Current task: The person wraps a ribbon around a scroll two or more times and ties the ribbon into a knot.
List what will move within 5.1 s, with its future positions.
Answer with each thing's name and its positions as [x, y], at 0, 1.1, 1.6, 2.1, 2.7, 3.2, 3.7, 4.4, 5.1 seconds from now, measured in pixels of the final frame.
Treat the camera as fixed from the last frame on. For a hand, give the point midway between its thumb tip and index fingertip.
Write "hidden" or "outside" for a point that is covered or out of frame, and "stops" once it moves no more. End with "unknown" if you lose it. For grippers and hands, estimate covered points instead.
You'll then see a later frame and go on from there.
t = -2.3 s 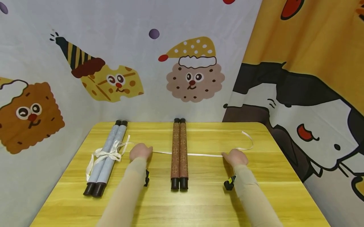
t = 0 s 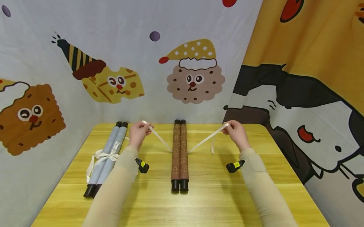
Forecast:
white ribbon: [192, 149] [188, 129] [188, 129] [187, 128] [185, 131] [183, 132] stops
left hand: [151, 126] [189, 129] [187, 128] [189, 129] [188, 132] [186, 131] [183, 130] stops
right hand: [225, 125] [193, 115] [196, 110] [191, 110] [183, 111] [182, 110] [185, 118] [181, 128] [182, 128]

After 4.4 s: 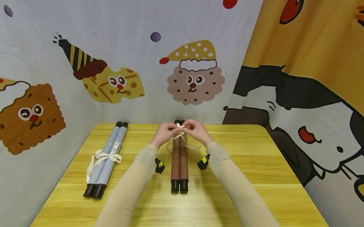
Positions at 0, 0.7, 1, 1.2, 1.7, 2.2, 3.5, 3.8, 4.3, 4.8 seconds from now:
white ribbon: [181, 133] [181, 132] [181, 130] [180, 130] [181, 132] [180, 131] [181, 131] [182, 130] [180, 137] [181, 145]
left hand: [181, 131] [182, 131] [178, 130] [173, 131] [178, 142] [179, 140] [176, 135] [172, 132] [161, 136] [149, 141]
right hand: [182, 128] [182, 129] [185, 126] [185, 125] [185, 124] [184, 129] [186, 131] [190, 128] [199, 133] [210, 143]

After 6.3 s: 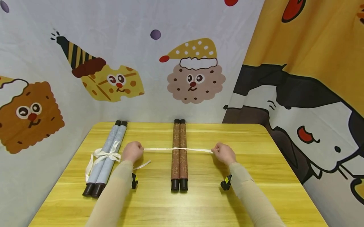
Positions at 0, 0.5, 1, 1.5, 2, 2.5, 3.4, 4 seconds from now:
left hand: [142, 150] [142, 152] [143, 152] [142, 152] [140, 154] [141, 152] [150, 143] [172, 152]
right hand: [215, 152] [215, 154] [211, 135] [204, 126] [212, 138] [213, 144] stops

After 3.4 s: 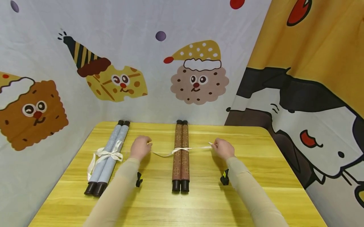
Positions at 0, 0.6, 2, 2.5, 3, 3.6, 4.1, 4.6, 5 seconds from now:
left hand: [152, 143] [174, 152] [174, 155] [172, 155] [174, 144] [177, 144] [180, 146] stops
right hand: [215, 147] [215, 148] [214, 149] [215, 149] [214, 149] [214, 150] [214, 150] [215, 138] [219, 142]

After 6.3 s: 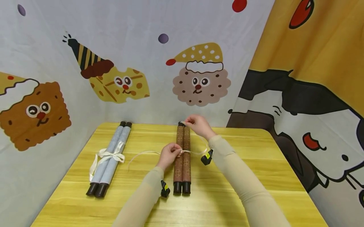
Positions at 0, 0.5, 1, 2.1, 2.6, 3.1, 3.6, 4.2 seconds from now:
left hand: [181, 151] [181, 151] [182, 150] [173, 142] [169, 149] [168, 151] [147, 136] [138, 141]
right hand: [186, 124] [176, 132] [184, 142] [184, 148] stops

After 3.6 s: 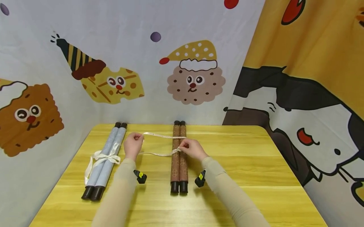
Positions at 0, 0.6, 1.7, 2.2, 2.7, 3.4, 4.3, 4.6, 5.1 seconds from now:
left hand: [143, 136] [133, 142] [189, 163] [176, 151] [178, 146] [180, 148] [178, 148] stops
right hand: [181, 149] [180, 149] [180, 147] [180, 147] [179, 147] [177, 147] [180, 165] [186, 161] [199, 153]

